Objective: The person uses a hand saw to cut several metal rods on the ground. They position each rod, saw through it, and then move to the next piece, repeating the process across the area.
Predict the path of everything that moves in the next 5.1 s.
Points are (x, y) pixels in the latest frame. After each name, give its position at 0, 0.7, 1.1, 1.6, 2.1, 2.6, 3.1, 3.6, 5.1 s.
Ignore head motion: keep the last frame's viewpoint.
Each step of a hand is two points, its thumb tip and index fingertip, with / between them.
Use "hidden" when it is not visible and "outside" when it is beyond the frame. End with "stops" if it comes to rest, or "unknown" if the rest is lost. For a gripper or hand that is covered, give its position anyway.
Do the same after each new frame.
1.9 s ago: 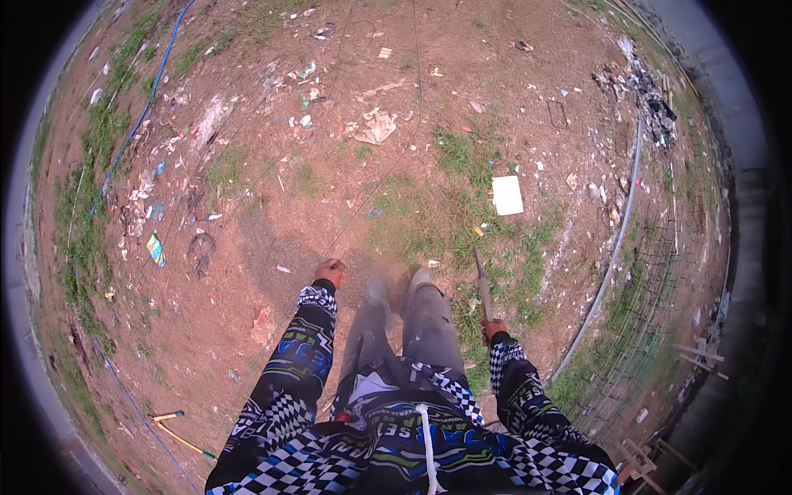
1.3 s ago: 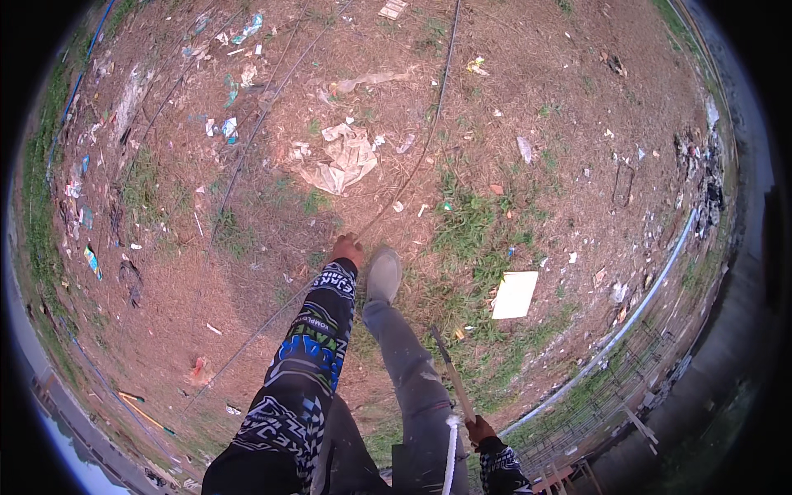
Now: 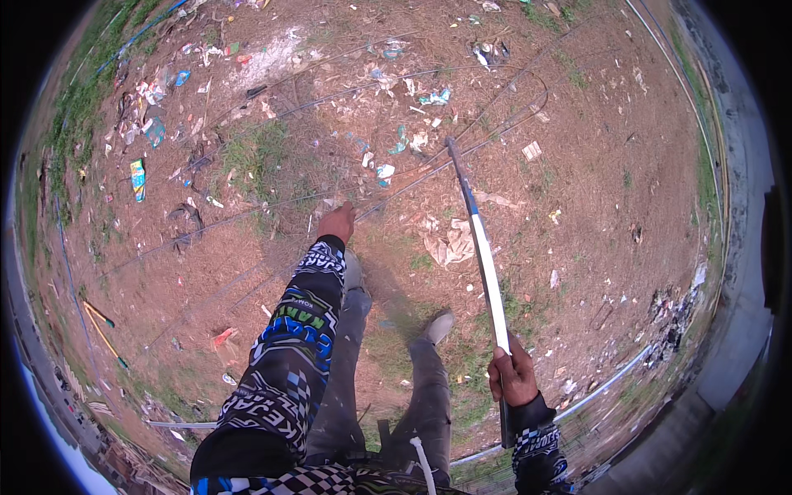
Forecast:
metal bar tool with blue tip: (490, 278) (410, 214) (388, 213) (374, 183) (383, 176) (375, 181) (399, 187) (374, 187) (361, 195)
long thin steel rod: (384, 196) (363, 174) (363, 181) (361, 181) (361, 182) (326, 169) (373, 175) (373, 179) (350, 191)
left hand: (354, 211)/(346, 210) (342, 191)/(337, 192) (344, 199)/(340, 197) (336, 182)/(334, 181) (336, 184)/(334, 183) (308, 209)/(310, 204) (354, 186)/(354, 187) (352, 181)/(350, 182) (327, 197)/(325, 196)
right hand: (498, 349)/(496, 328) (411, 273)/(429, 250) (380, 247)/(400, 236) (362, 207)/(383, 198) (371, 191)/(393, 188) (358, 194)/(384, 195) (389, 202)/(408, 198) (355, 198)/(380, 205) (346, 216)/(364, 212)

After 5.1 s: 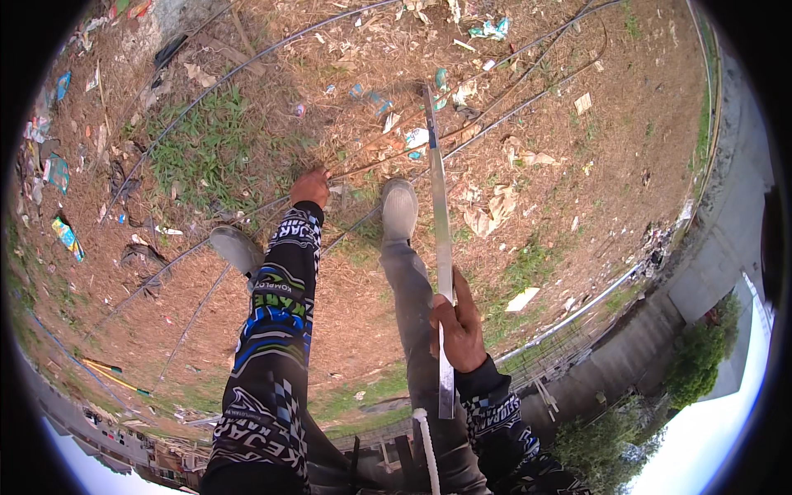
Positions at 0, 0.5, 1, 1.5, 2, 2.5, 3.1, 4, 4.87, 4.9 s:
metal bar tool with blue tip: (443, 245) (467, 255) (380, 243) (378, 233) (551, 197) (478, 267) (419, 274) (363, 253) (471, 285) (473, 286)
long thin steel rod: (365, 167) (361, 168) (352, 173) (351, 172) (368, 164) (373, 167) (374, 168) (337, 178) (367, 172) (366, 174)
left hand: (330, 178)/(325, 173) (327, 176)/(324, 170) (310, 187)/(305, 178) (311, 206)/(306, 201) (325, 170)/(320, 161) (333, 181)/(328, 181) (343, 177)/(340, 181) (371, 252)/(368, 257) (332, 181)/(330, 176) (335, 183)/(334, 180)
right hand: (442, 303)/(451, 271) (471, 305)/(473, 275) (358, 285)/(390, 262) (352, 279)/(387, 260) (565, 243)/(558, 216) (487, 325)/(486, 290) (413, 340)/(429, 310) (334, 313)/(367, 289) (481, 348)/(476, 318) (486, 353)/(480, 324)

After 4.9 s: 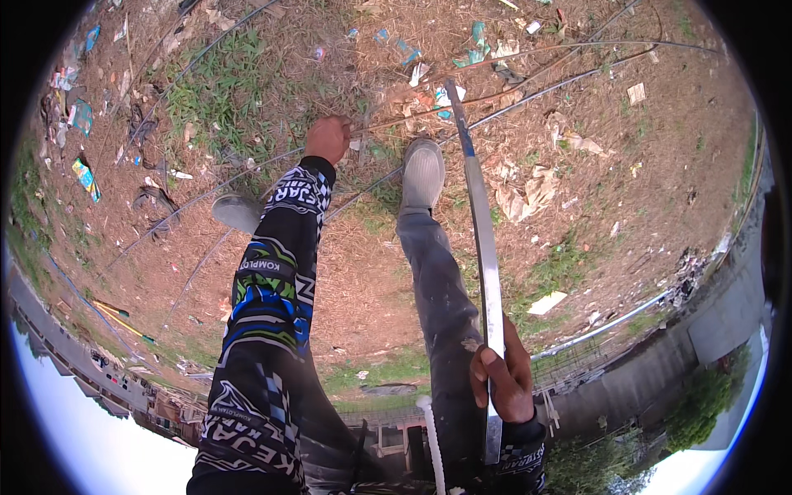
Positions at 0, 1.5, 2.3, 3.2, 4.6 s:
metal bar tool with blue tip: (488, 260) (373, 261) (366, 264) (344, 225) (563, 318)
long thin steel rod: (386, 125) (393, 118) (380, 121) (369, 122) (471, 186)
left hand: (351, 132)/(350, 129) (371, 148)/(368, 147) (358, 151)/(359, 149) (362, 210)/(355, 216) (398, 240)/(382, 247)
right hand: (489, 349)/(489, 310) (344, 312)/(349, 310) (335, 314)/(338, 314) (292, 279)/(313, 278) (552, 337)/(542, 339)

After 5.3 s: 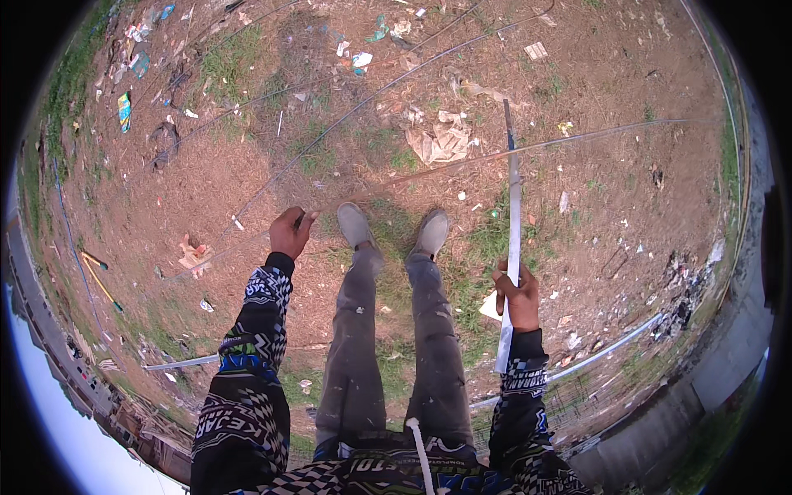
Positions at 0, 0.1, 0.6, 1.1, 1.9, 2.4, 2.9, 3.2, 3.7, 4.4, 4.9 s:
metal bar tool with blue tip: (514, 235) (515, 259) (507, 290) (501, 290) (510, 248) (502, 232) (448, 223) (439, 218) (415, 188) (444, 195) (490, 223)
long thin steel rod: (377, 186) (387, 175) (398, 139) (405, 135) (425, 168) (418, 168) (414, 169) (416, 167) (403, 153) (402, 145) (378, 153)
left hand: (315, 213)/(301, 222) (332, 198)/(320, 199) (371, 226)/(363, 220) (369, 154)/(368, 145) (375, 190)/(378, 186) (374, 187)/(378, 182) (376, 186)/(378, 182) (375, 192)/(374, 182) (371, 171)/(367, 165) (392, 181)/(391, 181) (342, 170)/(340, 159)
right hand: (495, 272)/(499, 267) (502, 283)/(503, 282) (500, 305)/(497, 311) (497, 306)/(497, 306) (513, 281)/(504, 275) (502, 249)/(498, 245) (433, 237)/(443, 236) (425, 230)/(436, 230) (395, 196)/(417, 195) (435, 201)/(434, 202) (480, 256)/(473, 255)

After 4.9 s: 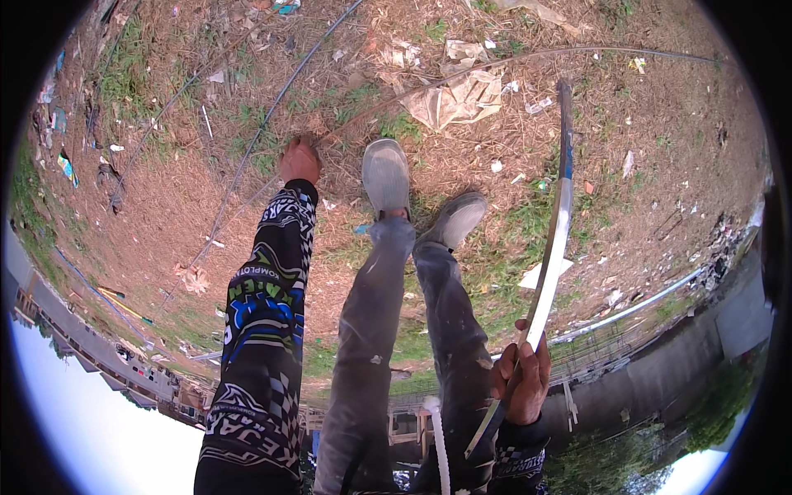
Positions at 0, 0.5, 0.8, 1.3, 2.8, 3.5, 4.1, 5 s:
metal bar tool with blue tip: (549, 272) (506, 279) (535, 278) (477, 306) (355, 249) (487, 319) (514, 316) (367, 297)
long thin steel rod: (359, 116) (375, 132) (395, 141) (407, 145) (351, 158) (382, 157) (392, 161) (386, 165)
left hand: (314, 152)/(307, 138) (326, 171)/(326, 164) (353, 168)/(350, 163) (370, 171)/(362, 163) (383, 210)/(373, 218) (355, 181)/(345, 166) (353, 189)/(346, 186) (364, 185)/(357, 183)
right hand: (529, 344)/(519, 326) (498, 354)/(485, 336) (526, 347)/(515, 330) (475, 361)/(469, 338) (319, 292)/(343, 276) (486, 360)/(464, 334) (508, 363)/(494, 360) (349, 324)/(351, 329)

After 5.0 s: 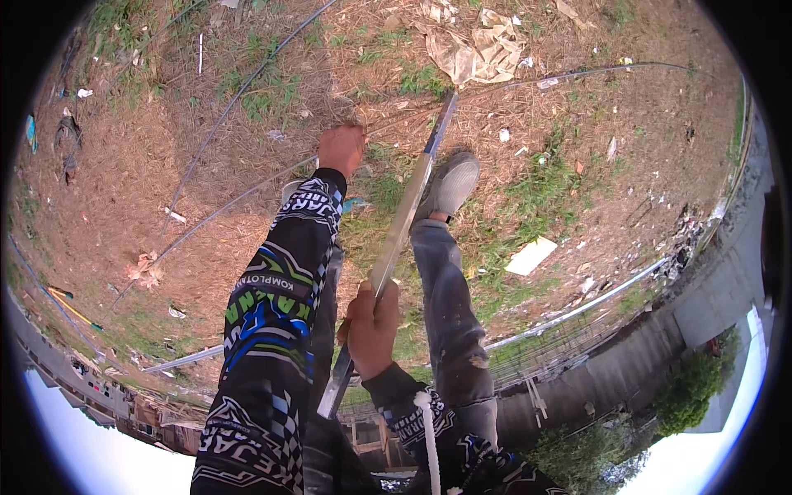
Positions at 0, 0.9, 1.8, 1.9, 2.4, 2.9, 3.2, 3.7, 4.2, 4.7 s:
metal bar tool with blue tip: (391, 250) (473, 267) (305, 288) (292, 281) (276, 263) (288, 285) (460, 297) (463, 279) (550, 215) (579, 194)
long thin steel rod: (394, 118) (340, 144) (315, 148) (317, 147) (306, 148) (284, 165) (310, 153) (370, 126) (404, 119) (365, 95)
left hand: (365, 140)/(356, 138) (271, 183)/(270, 177) (271, 178)/(272, 177) (272, 175)/(274, 174) (266, 183)/(265, 175) (233, 204)/(232, 196) (264, 190)/(262, 176) (297, 165)/(294, 159) (279, 201)/(278, 189) (261, 188)/(254, 164)
right hand: (370, 286)/(369, 295) (471, 308)/(454, 308) (291, 306)/(287, 314) (279, 294)/(277, 304) (260, 277)/(259, 286) (282, 287)/(281, 292) (442, 352)/(427, 345) (458, 306)/(444, 307) (527, 256)/(518, 265) (562, 234)/(552, 243)

